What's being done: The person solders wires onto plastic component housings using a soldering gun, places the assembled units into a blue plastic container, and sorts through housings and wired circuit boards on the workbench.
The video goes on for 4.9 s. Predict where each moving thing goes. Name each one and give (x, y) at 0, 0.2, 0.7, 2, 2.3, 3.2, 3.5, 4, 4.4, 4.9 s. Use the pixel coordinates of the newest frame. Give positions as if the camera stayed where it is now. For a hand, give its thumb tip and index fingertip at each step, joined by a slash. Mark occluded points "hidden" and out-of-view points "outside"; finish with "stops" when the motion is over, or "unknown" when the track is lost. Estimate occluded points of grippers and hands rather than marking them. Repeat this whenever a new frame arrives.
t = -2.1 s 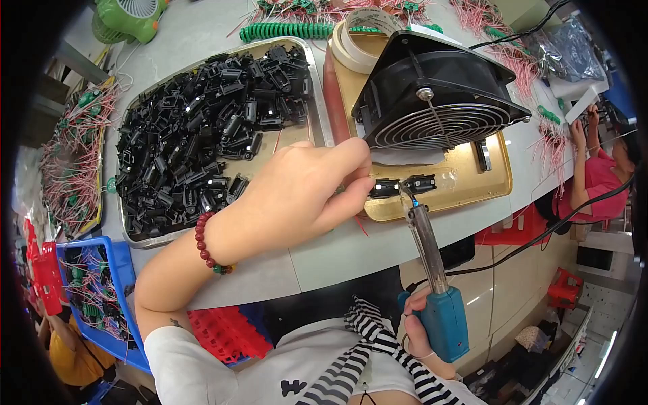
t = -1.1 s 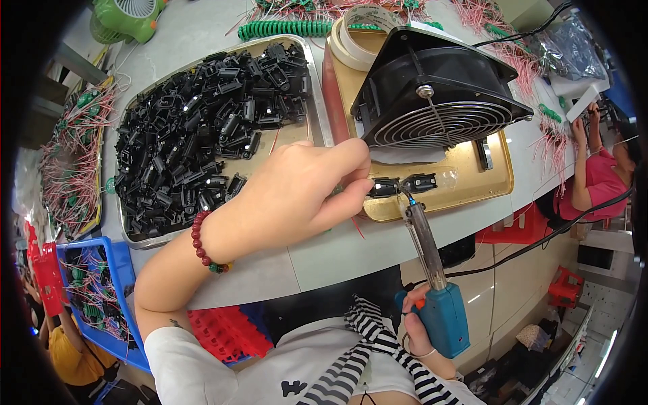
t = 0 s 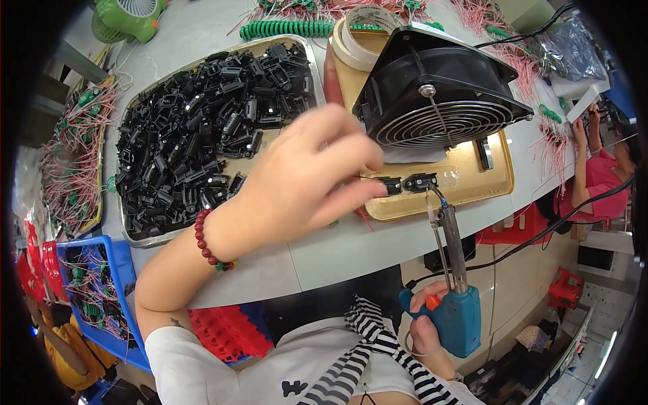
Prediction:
green circuit board with wires: (341, 181) (341, 174) (341, 157) (352, 146) (354, 145) (356, 143) (356, 142) (357, 144) (356, 144) (347, 151)
left hand: (370, 178)/(362, 160) (351, 216)/(356, 198) (344, 206)/(358, 187) (336, 186)/(340, 179) (337, 184)/(340, 176) unknown

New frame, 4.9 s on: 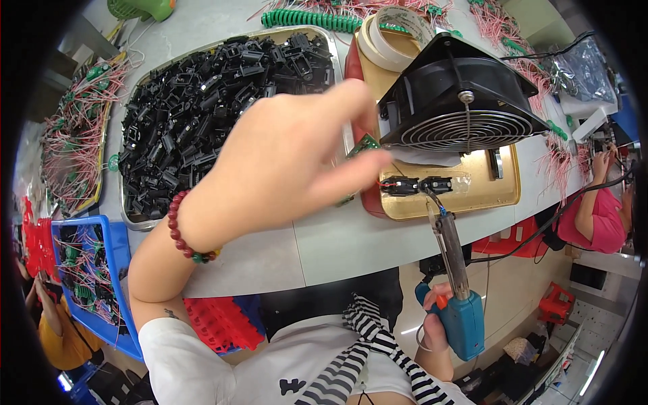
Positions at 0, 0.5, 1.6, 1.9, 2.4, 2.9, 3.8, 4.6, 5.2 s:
blue soldering gun: (462, 301) (471, 292) (467, 263) (467, 261) stops
black plastic housing: (400, 186) (394, 147) (66, 235) stops
green circuit board with wires: (364, 148) (351, 136) (73, 247) (72, 253) stops
left hand: (370, 165)/(361, 136) (360, 174)/(334, 172) (52, 304)/(56, 302) (92, 315)/(87, 316) (72, 327)/(75, 324) (69, 319)/(70, 324) (60, 329)/(57, 327) (125, 334)/(118, 330) (104, 335)/(107, 333)
right hand: (425, 313)/(442, 291) (437, 313)/(453, 284) (434, 296)/(443, 261) (436, 293)/(445, 262) (436, 293)/(444, 259) (436, 293)/(445, 260) (435, 288)/(447, 256) stops

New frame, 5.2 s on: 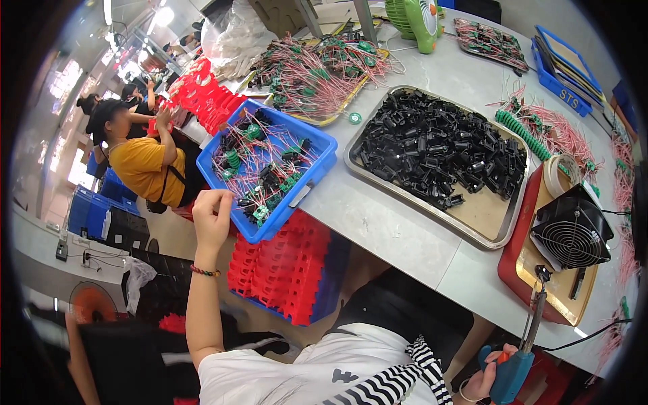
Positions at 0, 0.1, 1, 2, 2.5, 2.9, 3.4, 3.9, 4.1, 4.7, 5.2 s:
left hand: (231, 195)/(232, 197) (227, 193)/(225, 193) (232, 192)/(230, 199) (230, 196)/(223, 197) (229, 196)/(226, 195) (272, 192)/(266, 187) (277, 191)/(272, 189) (272, 178)/(271, 182) (270, 177)/(273, 178) (256, 180)/(261, 177) (252, 175)/(250, 167)

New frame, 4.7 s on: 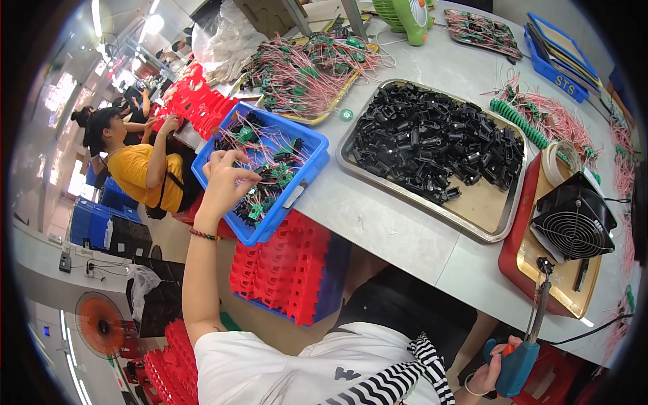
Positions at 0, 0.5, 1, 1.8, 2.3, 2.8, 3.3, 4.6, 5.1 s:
blue soldering gun: (528, 343) (528, 344) (528, 345) (521, 368) (520, 375) (518, 372) (518, 367) (516, 370) (516, 374)
green circuit board with wires: hidden hidden hidden hidden hidden hidden (510, 78) (482, 242) (506, 249)
left hand: (250, 183)/(255, 180) (247, 178)/(244, 170) (276, 184)/(281, 176) (388, 139)/(392, 134) (483, 101)/(479, 90) (482, 107)/(487, 97) (521, 85)/(517, 79) (473, 234)/(487, 242) (487, 282)/(490, 278)
right hand: (496, 356)/(517, 340) (496, 356)/(517, 342) (495, 357)/(519, 342) (489, 369)/(515, 356) (495, 377)/(514, 361) (497, 375)/(516, 361) (494, 372)/(515, 360) stops

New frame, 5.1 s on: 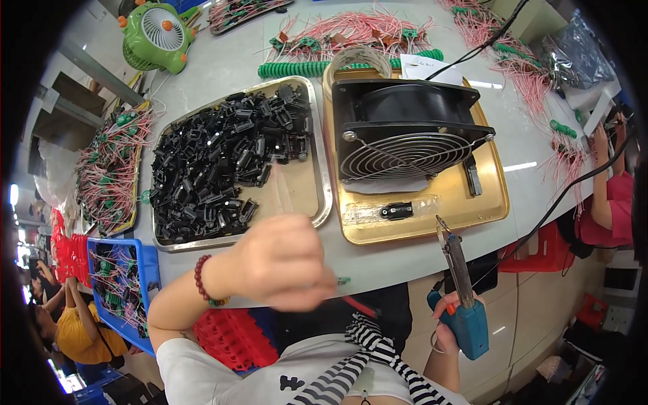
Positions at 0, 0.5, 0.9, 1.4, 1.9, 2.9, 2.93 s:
green circuit board with wires: (332, 228) (363, 223) (377, 224) (364, 238) (362, 239) hidden hidden
left hand: (326, 284)/(326, 278) (381, 235)/(375, 226) (386, 231)/(385, 225) (368, 245)/(370, 232) (361, 244)/(360, 239) (371, 213)/(369, 210) (371, 213)/(368, 210)

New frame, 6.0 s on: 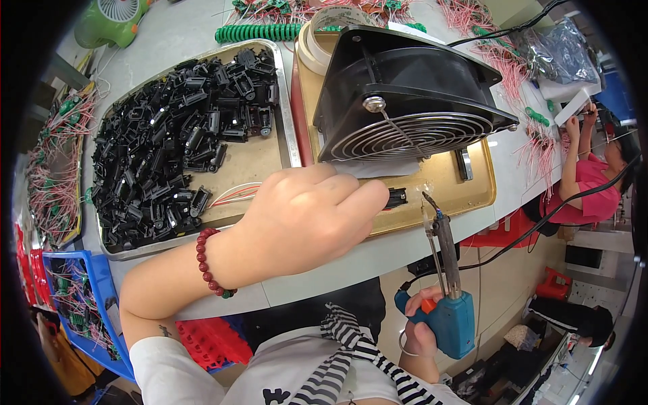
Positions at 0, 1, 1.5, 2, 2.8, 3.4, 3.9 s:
blue soldering gun: (454, 300) (456, 300) (448, 305) (443, 303) (440, 301) (447, 309) (452, 305)
green circuit board with wires: hidden (342, 188) (351, 170) stops
left hand: (354, 205)/(356, 204) (338, 223)/(341, 214) (339, 214)/(351, 200) (331, 214)/(351, 197) (336, 215)/(353, 199) (336, 219)/(357, 197) (334, 217)/(344, 201)
right hand: (415, 326)/(436, 289) (420, 326)/(441, 288) (414, 326)/(430, 300) (408, 321)/(426, 301) (406, 321)/(425, 300) (413, 327)/(431, 300) (418, 326)/(434, 293)

